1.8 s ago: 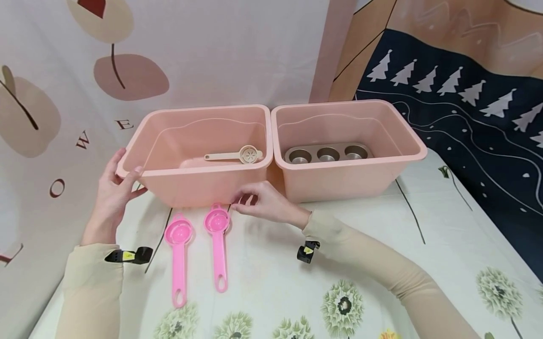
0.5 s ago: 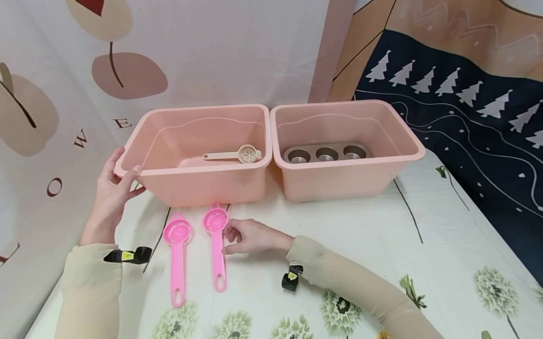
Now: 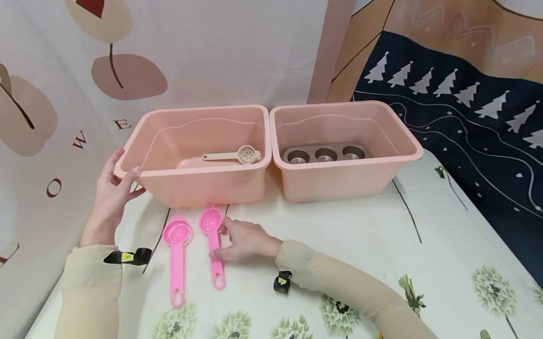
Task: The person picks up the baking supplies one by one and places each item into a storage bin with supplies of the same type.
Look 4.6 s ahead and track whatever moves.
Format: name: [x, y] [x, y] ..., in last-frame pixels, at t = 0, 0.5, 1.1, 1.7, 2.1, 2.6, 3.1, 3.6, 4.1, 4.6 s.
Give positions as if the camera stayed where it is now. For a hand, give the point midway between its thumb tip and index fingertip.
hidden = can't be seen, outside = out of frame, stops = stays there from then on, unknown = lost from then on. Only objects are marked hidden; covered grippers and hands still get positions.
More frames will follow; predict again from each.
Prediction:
pink plastic egg separator: [214, 242] [217, 240] [223, 231] [230, 221] [233, 215] [237, 211] [236, 213] [231, 206] [227, 201] [225, 196]
right hand: [208, 245] [213, 249] [221, 236] [231, 222] [235, 217] [239, 213] [239, 214] [237, 207] [233, 202] [231, 195]

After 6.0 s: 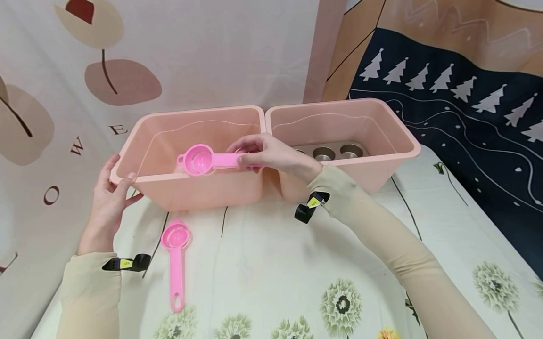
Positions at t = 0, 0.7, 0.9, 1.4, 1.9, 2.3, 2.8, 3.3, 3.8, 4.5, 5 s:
pink plastic egg separator: [218, 160] [232, 160] [256, 160] stops
right hand: [225, 157] [224, 155] [224, 155] [225, 153] [227, 152] [219, 170] [215, 196] [217, 211] [219, 224] [215, 244] [205, 256]

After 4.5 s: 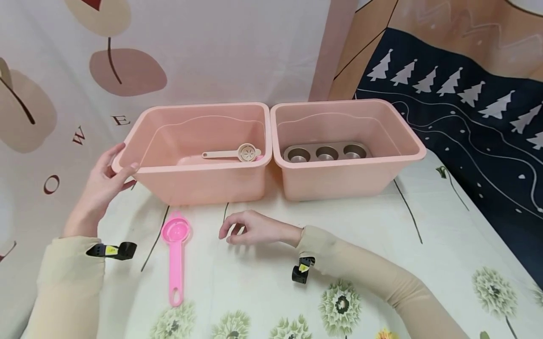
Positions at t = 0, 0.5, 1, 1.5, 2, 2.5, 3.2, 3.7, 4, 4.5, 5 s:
pink plastic egg separator: [176, 257] [176, 257] [176, 257] [176, 257] [176, 257] [177, 254] [199, 238] [201, 225] [204, 221] [210, 220] [217, 212]
right hand: [217, 241] [206, 252] [190, 259] [175, 261] [172, 259] [166, 260] [185, 245] [195, 231] [200, 226] [208, 225] [217, 217]

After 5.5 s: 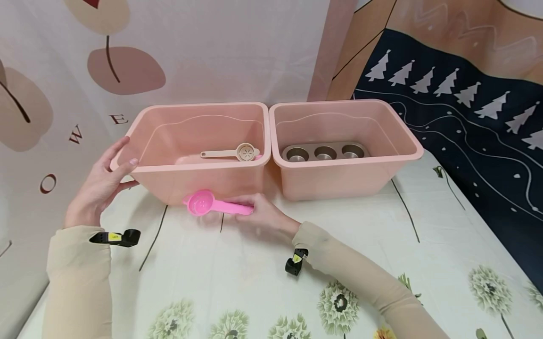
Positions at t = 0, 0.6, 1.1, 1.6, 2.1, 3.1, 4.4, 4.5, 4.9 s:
pink plastic egg separator: [219, 205] [221, 203] [217, 200] [215, 198] [214, 192] [213, 167] [213, 146] [214, 146] [222, 160]
right hand: [222, 210] [223, 207] [220, 204] [219, 200] [219, 194] [216, 169] [211, 148] stops

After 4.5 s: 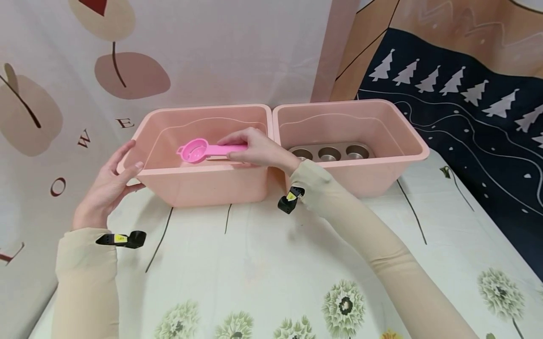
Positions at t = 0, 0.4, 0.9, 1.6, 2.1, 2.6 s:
pink plastic egg separator: [215, 150] [222, 164] stops
left hand: [129, 153] [129, 153] [129, 153] [116, 156] [117, 173] [130, 190]
right hand: [215, 151] [217, 149] [227, 155] [253, 162] [288, 168] [317, 180]

